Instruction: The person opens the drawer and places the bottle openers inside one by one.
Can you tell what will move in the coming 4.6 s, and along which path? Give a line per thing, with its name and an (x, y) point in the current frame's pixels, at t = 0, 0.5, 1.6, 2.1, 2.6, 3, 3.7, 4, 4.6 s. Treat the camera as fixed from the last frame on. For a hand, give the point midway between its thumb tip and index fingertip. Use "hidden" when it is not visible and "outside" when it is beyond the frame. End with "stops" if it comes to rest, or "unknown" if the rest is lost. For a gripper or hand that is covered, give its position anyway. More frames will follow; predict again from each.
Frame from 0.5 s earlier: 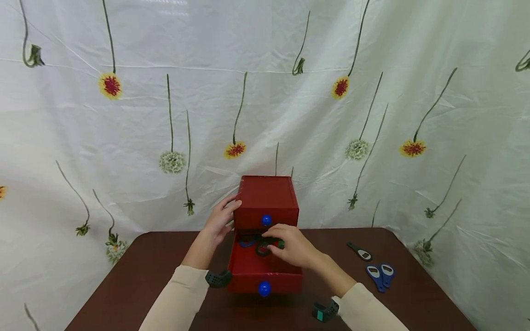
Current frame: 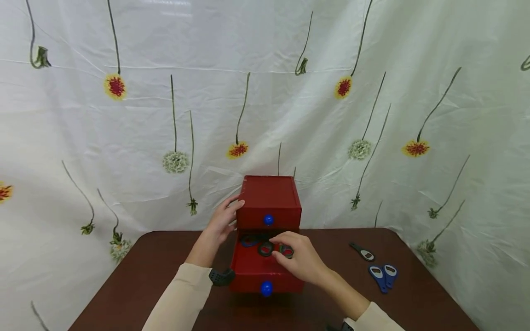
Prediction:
red middle drawer with blue knob: (267, 267) (267, 267) (269, 262) (268, 258) (268, 254) (267, 251) (268, 249) (268, 247) (268, 244)
right hand: (260, 248) (262, 274) (258, 287) (257, 279) (258, 274) (257, 268) (259, 266) (259, 262) (259, 255)

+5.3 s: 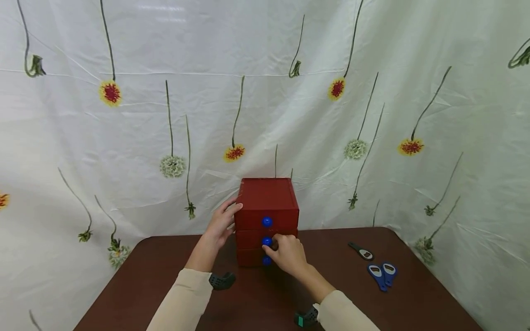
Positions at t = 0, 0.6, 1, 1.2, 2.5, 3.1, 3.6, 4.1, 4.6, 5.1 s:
red bottom drawer with blue knob: (266, 259) (266, 259) (266, 259) (266, 259) (266, 259) (266, 262) (266, 265) (267, 266) stops
right hand: (257, 246) (260, 248) (260, 254) (260, 257) (257, 267) (258, 272) (258, 277) (258, 281) (258, 285) (258, 290)

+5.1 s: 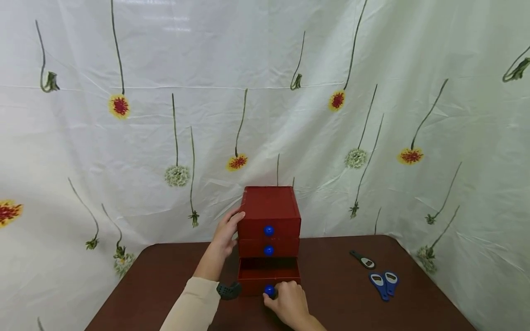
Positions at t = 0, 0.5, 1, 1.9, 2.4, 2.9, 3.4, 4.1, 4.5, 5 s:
red bottom drawer with blue knob: (269, 278) (269, 280) (270, 281) (269, 288) (269, 292) stops
right hand: (260, 298) (258, 303) (259, 306) (258, 325) outside (279, 304) (302, 278) (342, 261) (354, 266) (360, 273)

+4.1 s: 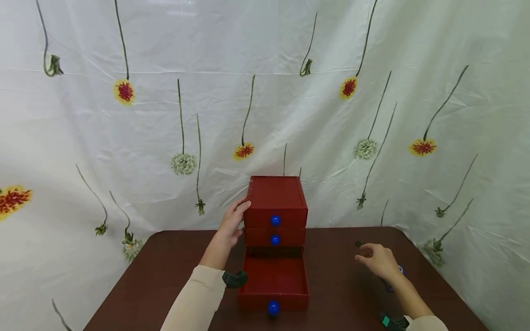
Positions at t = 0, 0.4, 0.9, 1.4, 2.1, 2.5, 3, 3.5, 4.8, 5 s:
blue bottle opener: (388, 286) (388, 286) hidden hidden (372, 253) (351, 249) (318, 250) (284, 260) (261, 261) (261, 261)
right hand: (347, 252) (359, 258) (365, 264) (366, 268) (355, 254) (335, 249) (301, 250) (268, 261) (251, 265) (254, 264)

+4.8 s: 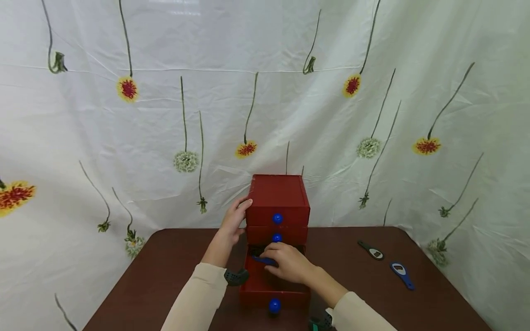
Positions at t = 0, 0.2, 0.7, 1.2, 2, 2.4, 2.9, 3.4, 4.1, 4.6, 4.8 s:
blue bottle opener: (401, 274) (401, 274) (401, 274) (401, 274) (401, 274) (401, 274) (401, 274) (395, 268) (389, 263) (374, 257) (366, 254)
right hand: (253, 263) (256, 262) (278, 257) (297, 253) (338, 251) (356, 254) (381, 264) (379, 269) (373, 268) (359, 256) (352, 254)

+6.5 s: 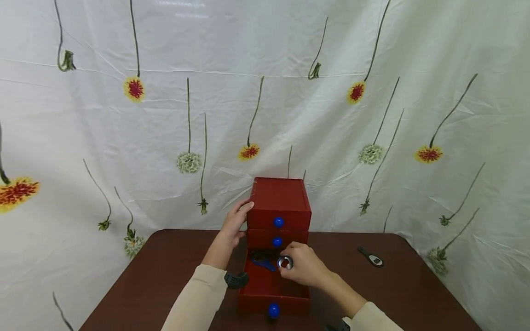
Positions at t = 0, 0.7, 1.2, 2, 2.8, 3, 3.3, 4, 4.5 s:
blue bottle opener: (286, 263) (256, 267) (258, 277) stops
right hand: (271, 263) (242, 259) (254, 259) (288, 253) (328, 243) (337, 245) (346, 247) (358, 251) (360, 256)

